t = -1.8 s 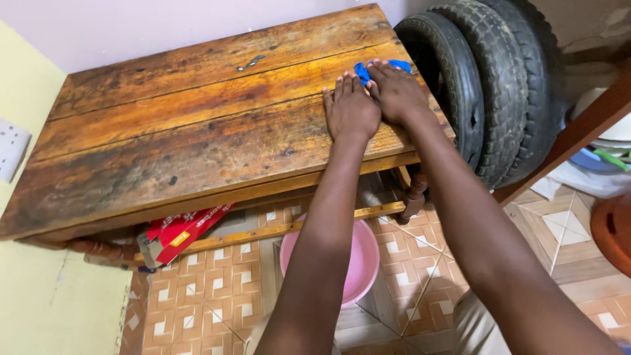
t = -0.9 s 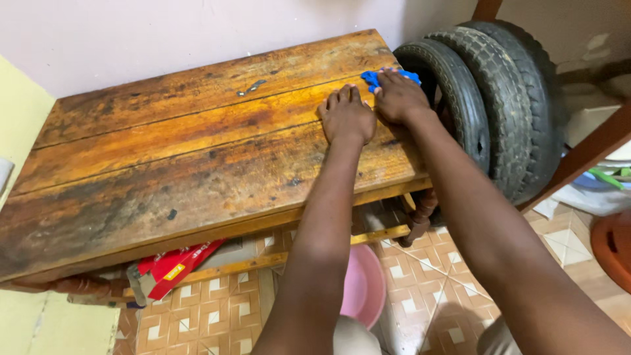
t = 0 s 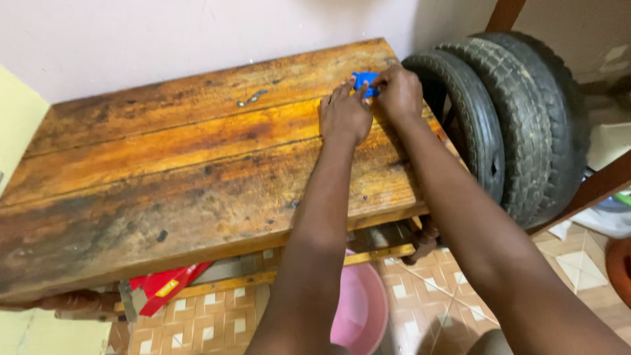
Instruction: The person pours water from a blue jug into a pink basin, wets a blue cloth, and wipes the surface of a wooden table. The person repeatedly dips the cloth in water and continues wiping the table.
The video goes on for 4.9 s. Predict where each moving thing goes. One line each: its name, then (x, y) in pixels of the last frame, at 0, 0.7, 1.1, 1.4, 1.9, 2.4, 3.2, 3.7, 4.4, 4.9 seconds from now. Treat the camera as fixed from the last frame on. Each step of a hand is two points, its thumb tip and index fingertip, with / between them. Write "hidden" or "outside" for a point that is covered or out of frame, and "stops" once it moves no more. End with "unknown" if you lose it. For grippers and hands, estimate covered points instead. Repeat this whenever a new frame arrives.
blue cloth: (367, 84) (369, 76) (365, 70) (357, 65) (363, 74) (352, 79) (365, 68) (362, 60) (340, 68) (338, 68)
left hand: (364, 102)/(362, 84) (362, 91)/(356, 76) (361, 94)/(361, 75) (354, 86)/(343, 69) (352, 87)/(334, 74) (351, 95)/(336, 78) (350, 79)/(339, 69) (350, 82)/(346, 67) (334, 75)/(330, 72) (331, 78)/(328, 73)
right hand: (373, 92)/(376, 85) (371, 94)/(369, 81) (370, 83)/(369, 73) (359, 80)/(363, 75) (363, 84)/(356, 75) (358, 91)/(353, 78) (369, 74)/(376, 71) (368, 71)/(366, 51) (336, 74)/(330, 67) (344, 72)/(338, 64)

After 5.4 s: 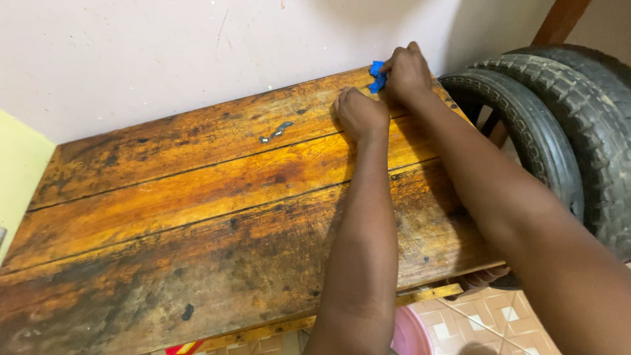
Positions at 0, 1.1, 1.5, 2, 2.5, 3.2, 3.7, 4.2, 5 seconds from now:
blue cloth: (379, 76) (389, 65) (403, 57) (411, 61) (439, 99) (460, 219) (457, 201) (492, 210) (478, 203)
left hand: (373, 98)/(359, 93) (380, 97)/(359, 79) (391, 96)/(384, 76) (405, 107)/(410, 65) (432, 123)/(438, 98) (455, 201)/(448, 195) (452, 201)/(446, 191) (472, 163)/(475, 174) (462, 208)/(463, 180)
right hand: (383, 84)/(388, 74) (377, 88)/(376, 75) (397, 74)/(399, 61) (398, 81)/(409, 58) (431, 133)/(421, 106) (466, 193)/(463, 186) (467, 189)/(471, 182) (505, 188)/(502, 188) (496, 202)/(503, 194)

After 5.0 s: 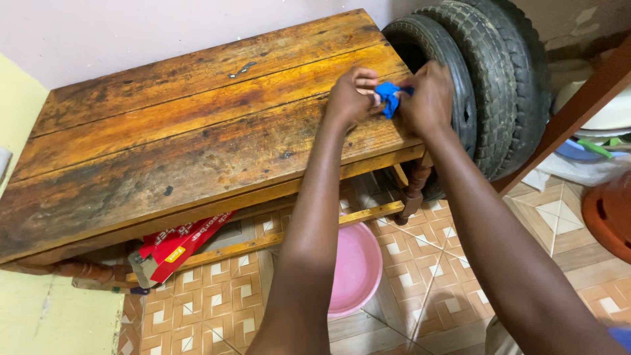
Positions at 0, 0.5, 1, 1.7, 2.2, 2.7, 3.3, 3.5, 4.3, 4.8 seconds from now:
blue cloth: (389, 97) (394, 108) (384, 111) (406, 100) (400, 123) (382, 120) (379, 118) (388, 111) (365, 119) (364, 111)
left hand: (378, 101)/(378, 79) (389, 92)/(387, 90) (375, 93)/(373, 84) (389, 99)/(385, 89) (375, 138)/(366, 113) (368, 133)/(357, 112) (365, 129)/(352, 109) (369, 129)/(358, 107) (352, 114)/(346, 104) (327, 94)/(328, 90)
right hand: (401, 95)/(406, 88) (397, 94)/(406, 97) (394, 108)/(388, 88) (400, 109)/(413, 87) (404, 123)/(410, 114) (379, 122)/(383, 103) (379, 139)/(378, 114) (389, 113)/(403, 88) (370, 123)/(367, 111) (387, 84)/(392, 82)

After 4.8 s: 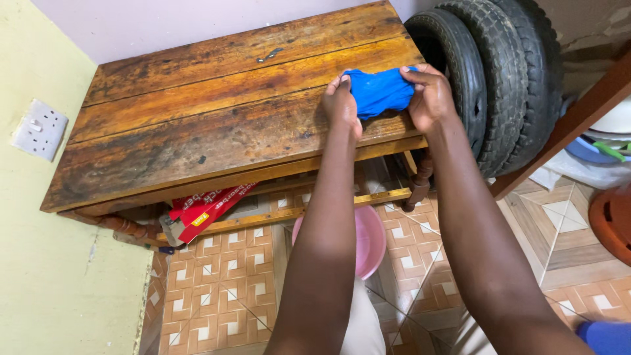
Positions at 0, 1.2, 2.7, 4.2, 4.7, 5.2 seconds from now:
blue cloth: (380, 92) (385, 84) (367, 96) (354, 81) (352, 80) (345, 78)
left hand: (346, 75)/(347, 72) (358, 101)/(359, 90) (351, 96)/(348, 92) (340, 98)/(330, 84) (338, 94)/(325, 83) (335, 90)/(322, 81)
right hand: (403, 66)/(408, 64) (365, 89)/(377, 67) (374, 82)/(375, 77) (346, 99)/(347, 79) (343, 94)/(343, 77) (337, 92)/(336, 76)

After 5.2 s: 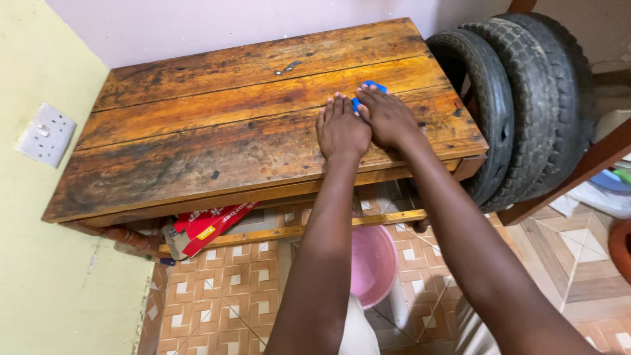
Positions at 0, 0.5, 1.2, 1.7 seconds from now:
right hand: (360, 108)/(359, 91) (362, 108)/(362, 89) (365, 94)/(374, 76) (369, 97)/(372, 77)

